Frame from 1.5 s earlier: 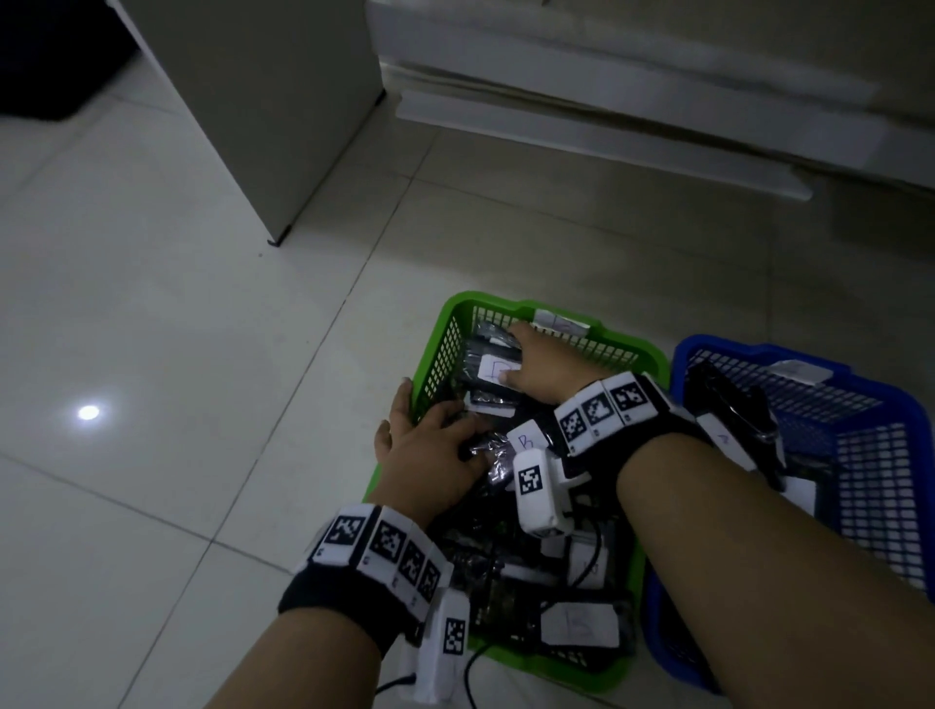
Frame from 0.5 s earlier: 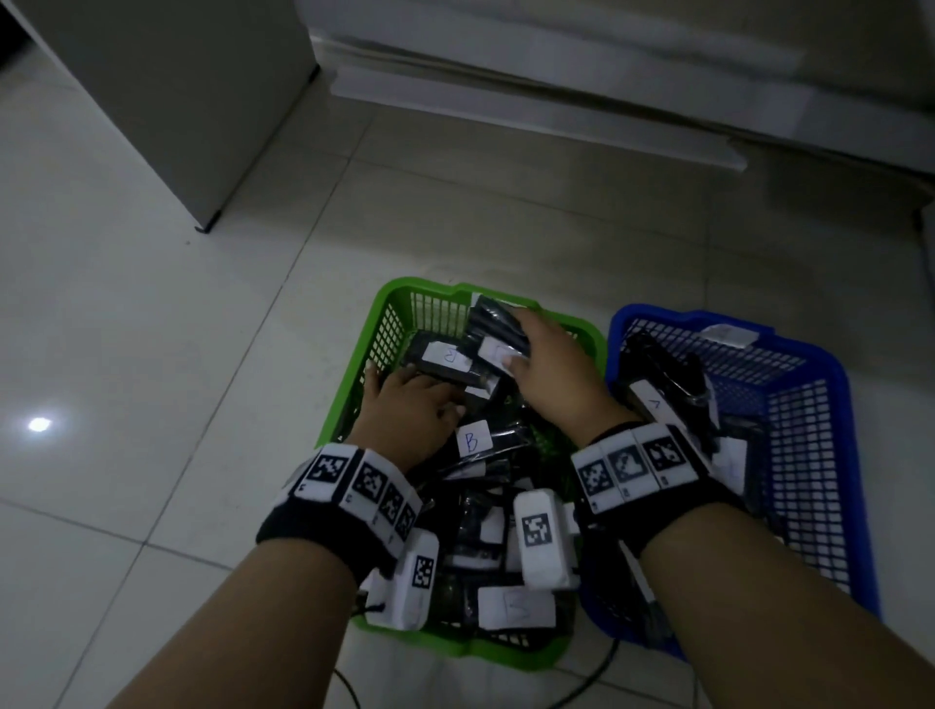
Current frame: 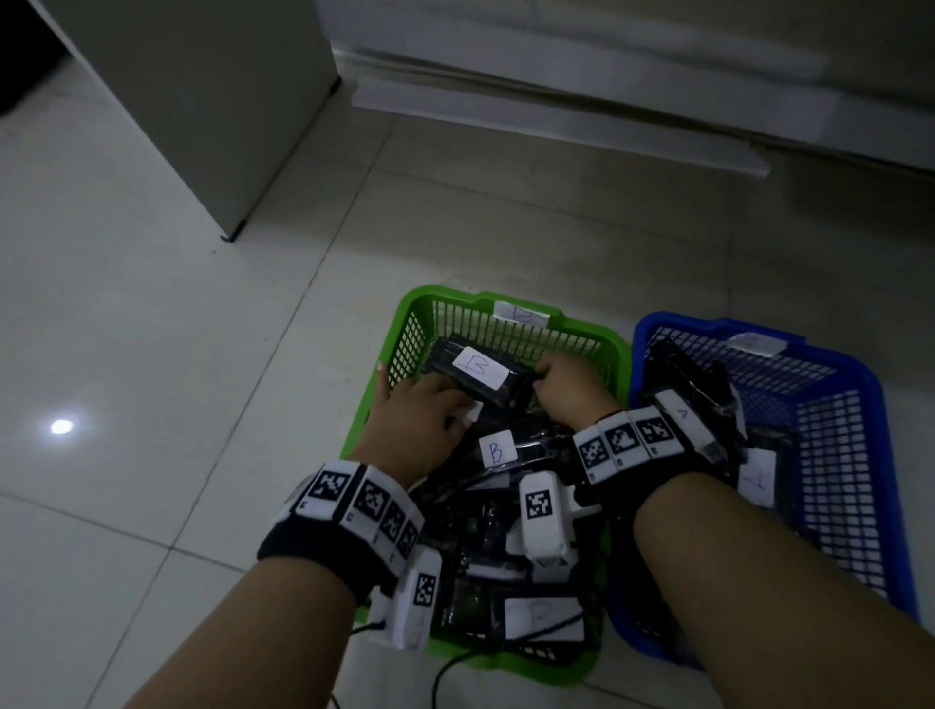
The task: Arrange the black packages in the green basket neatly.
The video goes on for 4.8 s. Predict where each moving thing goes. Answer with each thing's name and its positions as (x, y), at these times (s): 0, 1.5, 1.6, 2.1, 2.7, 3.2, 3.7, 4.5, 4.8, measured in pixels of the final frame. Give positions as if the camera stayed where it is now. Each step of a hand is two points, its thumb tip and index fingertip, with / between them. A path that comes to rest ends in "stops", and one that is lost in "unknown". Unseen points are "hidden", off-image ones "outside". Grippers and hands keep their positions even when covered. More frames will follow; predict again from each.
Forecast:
black package with small B label: (498, 449) (498, 449) (498, 449) (498, 449) (487, 430) (488, 429) (493, 435) (470, 340) (461, 335)
black package with white B label: hidden (506, 344) (504, 344) (489, 355) (453, 359) (453, 359) (453, 359) (453, 359) hidden
left hand: (470, 413)/(476, 396) (478, 406)/(478, 386) (479, 407)/(479, 383) (467, 407)/(465, 381) (443, 416)/(447, 403) (443, 417)/(468, 404) (488, 475)/(481, 408) (427, 415)/(427, 404) (437, 428)/(423, 399)
right hand: (542, 379)/(541, 375) (532, 365)/(545, 351) (531, 361)/(544, 345) (533, 375)/(511, 368) (518, 375)/(500, 366) (545, 443)/(538, 406) (545, 381)/(527, 375) (497, 359)/(506, 336) (499, 376)/(504, 367)

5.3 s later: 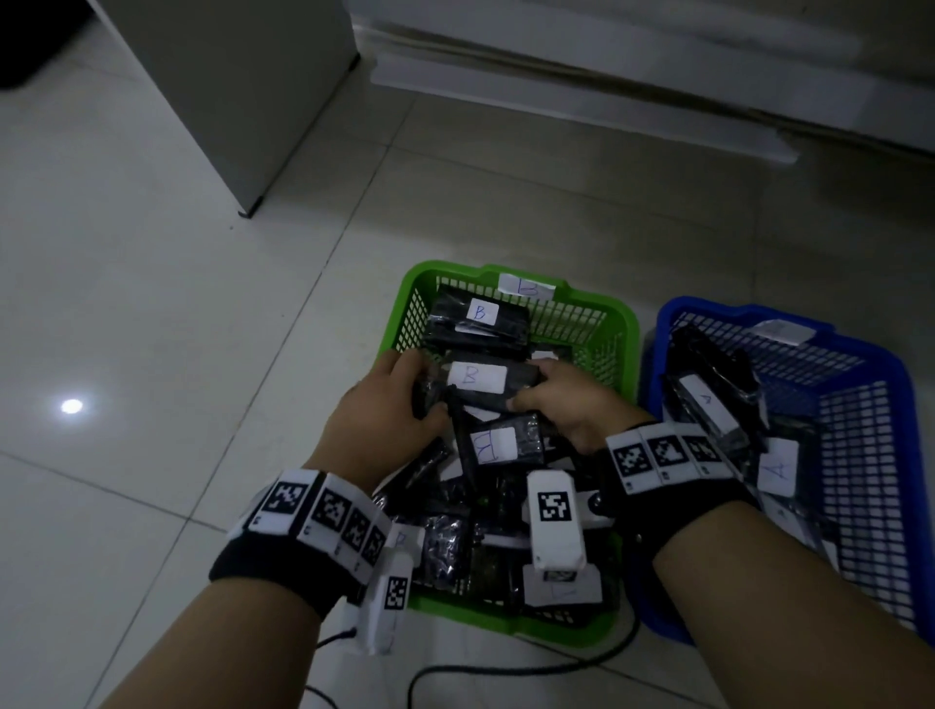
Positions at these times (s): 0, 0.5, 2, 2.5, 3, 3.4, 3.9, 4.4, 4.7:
black package with wide B label: (479, 379) (495, 384) (570, 359) (554, 367) (570, 378) (573, 380) (576, 364) hidden hidden
black package with large B label: (497, 444) (497, 444) (497, 444) (497, 444) (497, 444) (497, 444) (534, 408) (576, 371) (566, 372)
shiny black package with small B label: hidden hidden hidden hidden hidden (479, 387) (450, 403) (498, 371) (488, 388)
left hand: (443, 409)/(428, 378) (461, 423)/(438, 383) (508, 396)/(509, 394) (520, 398)/(532, 390) (533, 396)/(558, 359) (484, 397)/(478, 368) (459, 427)/(446, 382) (489, 402)/(504, 355) (449, 393)/(470, 368)
right hand: (504, 411)/(503, 387) (522, 376)/(523, 364) (599, 361)/(604, 331) (572, 382)/(580, 360) (589, 384)/(596, 372) (590, 409)/(587, 400) (536, 418)/(541, 382) (582, 396)/(589, 378) (530, 385)/(521, 374)

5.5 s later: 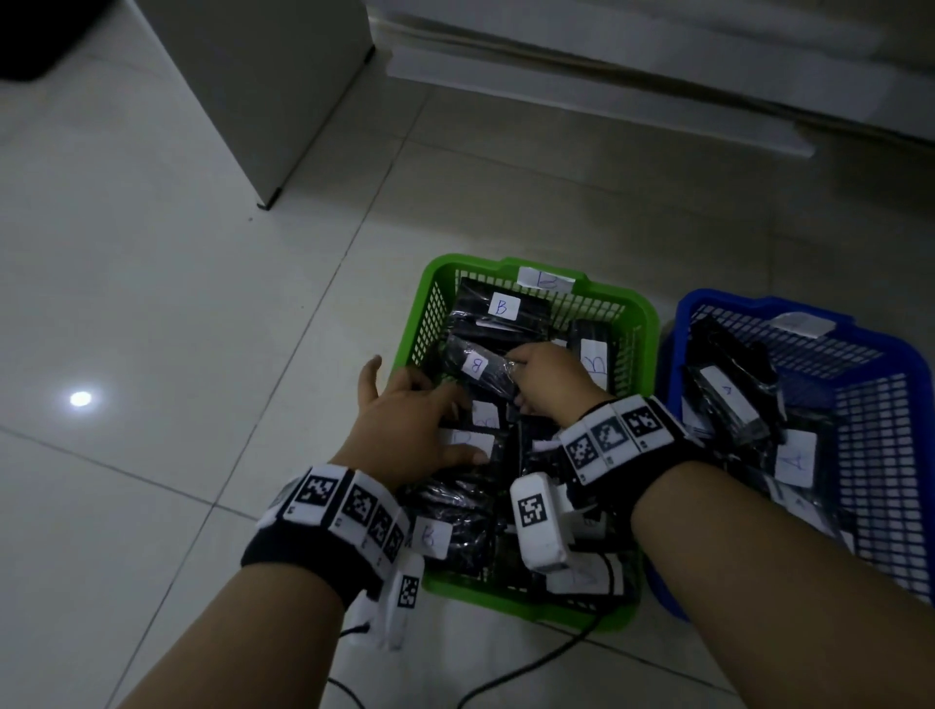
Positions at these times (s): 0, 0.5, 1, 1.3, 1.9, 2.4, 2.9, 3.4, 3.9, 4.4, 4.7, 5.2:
black package with wide B label: (485, 415) (479, 410) (487, 373) (481, 386) (495, 393) (488, 386) (475, 354) (480, 359) (469, 348) stops
small shiny black package with B label: hidden hidden hidden hidden (470, 473) (470, 473) (470, 473) (470, 473) (470, 473) (470, 473) (470, 473) (488, 436)
left hand: (487, 460)/(467, 404) (452, 429)/(458, 420) (453, 458)/(452, 430) (443, 437)/(442, 427) (437, 379)/(424, 354) (437, 385)/(420, 355) (444, 379)/(434, 364) (454, 380)/(455, 367) (469, 436)/(441, 406) (446, 433)/(446, 409) (450, 440)/(467, 416) (410, 459)/(394, 413)
right hand: (521, 371)/(508, 365) (457, 430)/(500, 394) (499, 370)/(480, 342) (513, 386)/(492, 366) (524, 384)/(523, 371) (511, 400)/(505, 373) (523, 349)/(519, 341) (514, 366)/(496, 356) (509, 446)/(504, 425) (496, 458)/(500, 447) (495, 454)/(496, 444) (482, 429)/(507, 428)

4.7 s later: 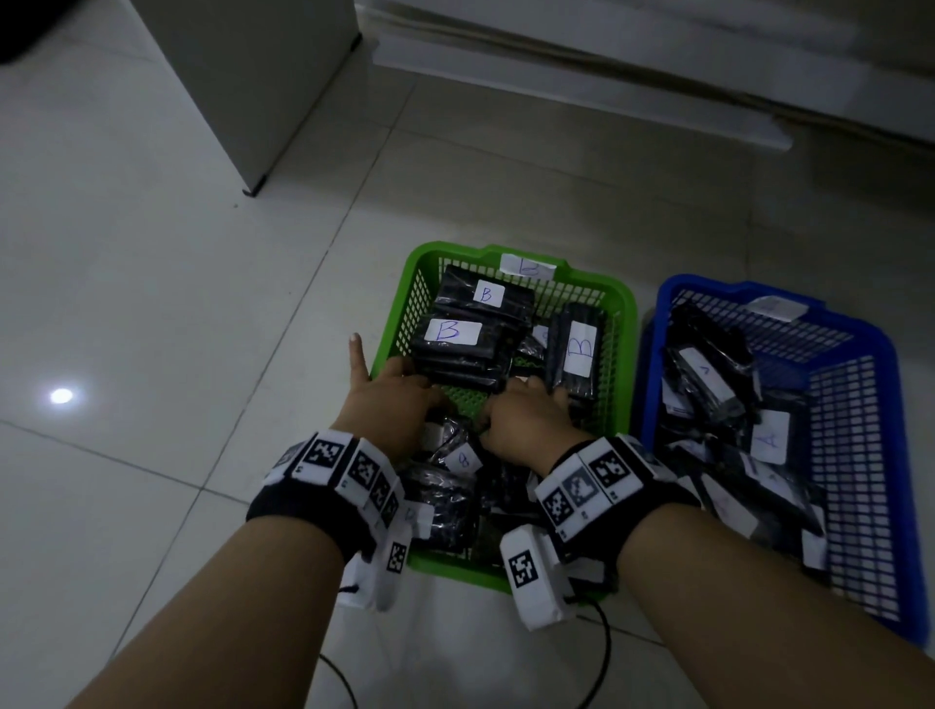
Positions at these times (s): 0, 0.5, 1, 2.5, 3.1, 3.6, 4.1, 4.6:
small shiny black package with B label: (463, 459) (475, 417) (428, 443) (429, 413) (429, 403) (430, 393) stops
black package with barcode and B label: hidden hidden hidden hidden (559, 498) (554, 500) (587, 447) (574, 351)
glossy black package with wide B label: hidden hidden hidden hidden hidden hidden (543, 450) (536, 396)
left hand: (437, 421)/(454, 398) (397, 439)/(382, 395) (405, 421)/(391, 389) (404, 420)/(387, 386) (458, 407)/(458, 394) (514, 452)/(523, 433) (518, 427)/(532, 421) (504, 356)/(494, 348)
right hand: (481, 435)/(483, 426) (468, 410)/(492, 408) (434, 449)/(453, 409) (447, 431)/(446, 375) (534, 429)/(528, 414) (563, 496)/(551, 450) (600, 421)/(602, 403) (603, 320)/(593, 291)

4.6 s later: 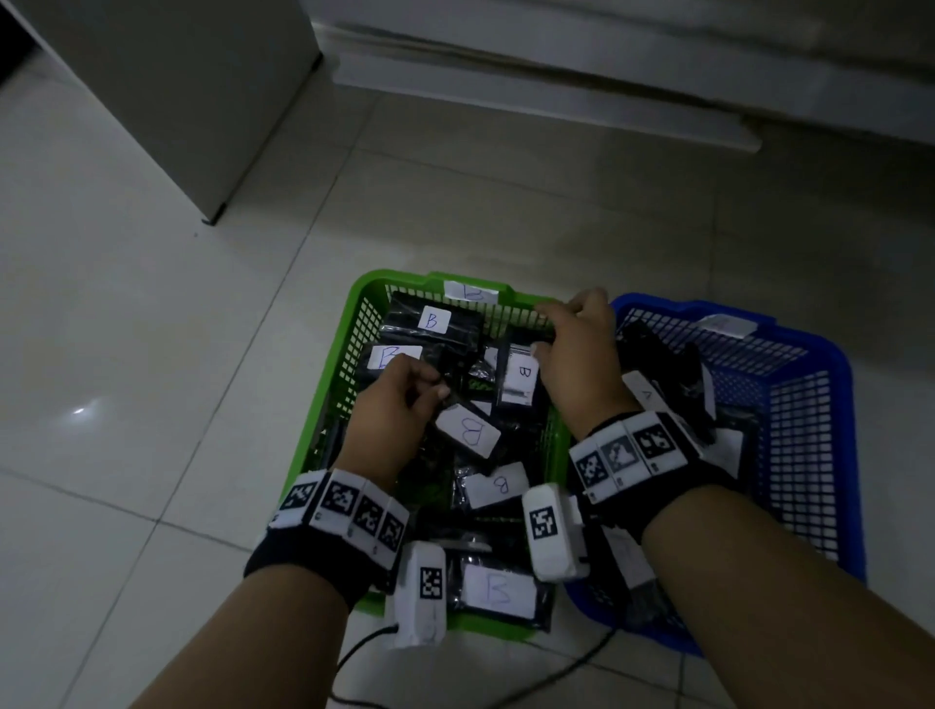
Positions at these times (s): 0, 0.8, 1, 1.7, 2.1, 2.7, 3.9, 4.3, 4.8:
glossy black package with wide B label: (469, 428) (486, 499) (487, 506) (481, 500) (477, 521) stops
long black package with large B label: (498, 591) (498, 591) (498, 591) (498, 591) (497, 584) (497, 565) hidden hidden (406, 479)
left hand: (441, 386)/(432, 379) (437, 428)/(444, 424) (440, 445)/(459, 429) (425, 464)/(440, 453) (403, 549)/(410, 503) (375, 564)/(384, 500) (337, 440)/(347, 424) (338, 476)/(309, 451) (378, 508)/(368, 485)
right hand: (545, 345)/(535, 315) (499, 522)/(478, 454) (500, 514)/(484, 453) (492, 481)/(499, 423) (471, 607)/(476, 545) (473, 580)/(478, 542) (399, 437)/(386, 424) (410, 480)/(404, 479) (407, 438)/(417, 419)

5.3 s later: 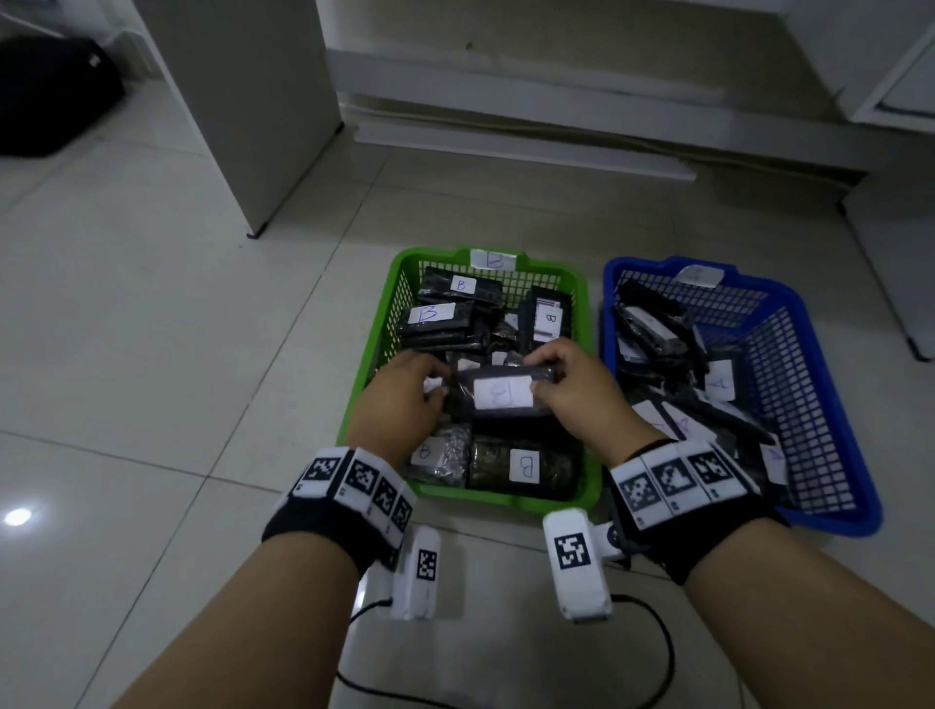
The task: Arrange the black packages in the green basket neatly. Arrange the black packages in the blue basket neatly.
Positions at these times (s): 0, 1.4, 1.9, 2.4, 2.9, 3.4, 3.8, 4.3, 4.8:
glossy black package with wide B label: (537, 377) (537, 377) (537, 377) (521, 383) (529, 405) (533, 414) stops
long black package with large B label: (503, 392) (454, 416) (441, 402) (445, 399) (412, 399) (419, 405) stops
blue plastic basket: (726, 387) (726, 387) (726, 387) (726, 387) (726, 387) (726, 387) (726, 387) (734, 391) (739, 430)
black package with white A label: (656, 421) (656, 421) (656, 421) (656, 421) (656, 421) (656, 421) (656, 436) (667, 438) (686, 492)
left hand: (439, 391)/(446, 371) (381, 401)/(403, 378) (430, 413)/(433, 397) (461, 429)/(464, 398) (467, 429)/(481, 380) (510, 433)/(499, 378) (583, 422)/(590, 391) (663, 459)/(650, 413) (690, 455)/(655, 416)
right hand: (530, 383)/(523, 363) (480, 402)/(469, 395) (470, 390)/(452, 375) (536, 406)/(525, 355) (531, 401)/(529, 352) (549, 412)/(534, 385) (694, 411)/(673, 396) (766, 489)/(738, 495) (786, 514)/(766, 519)

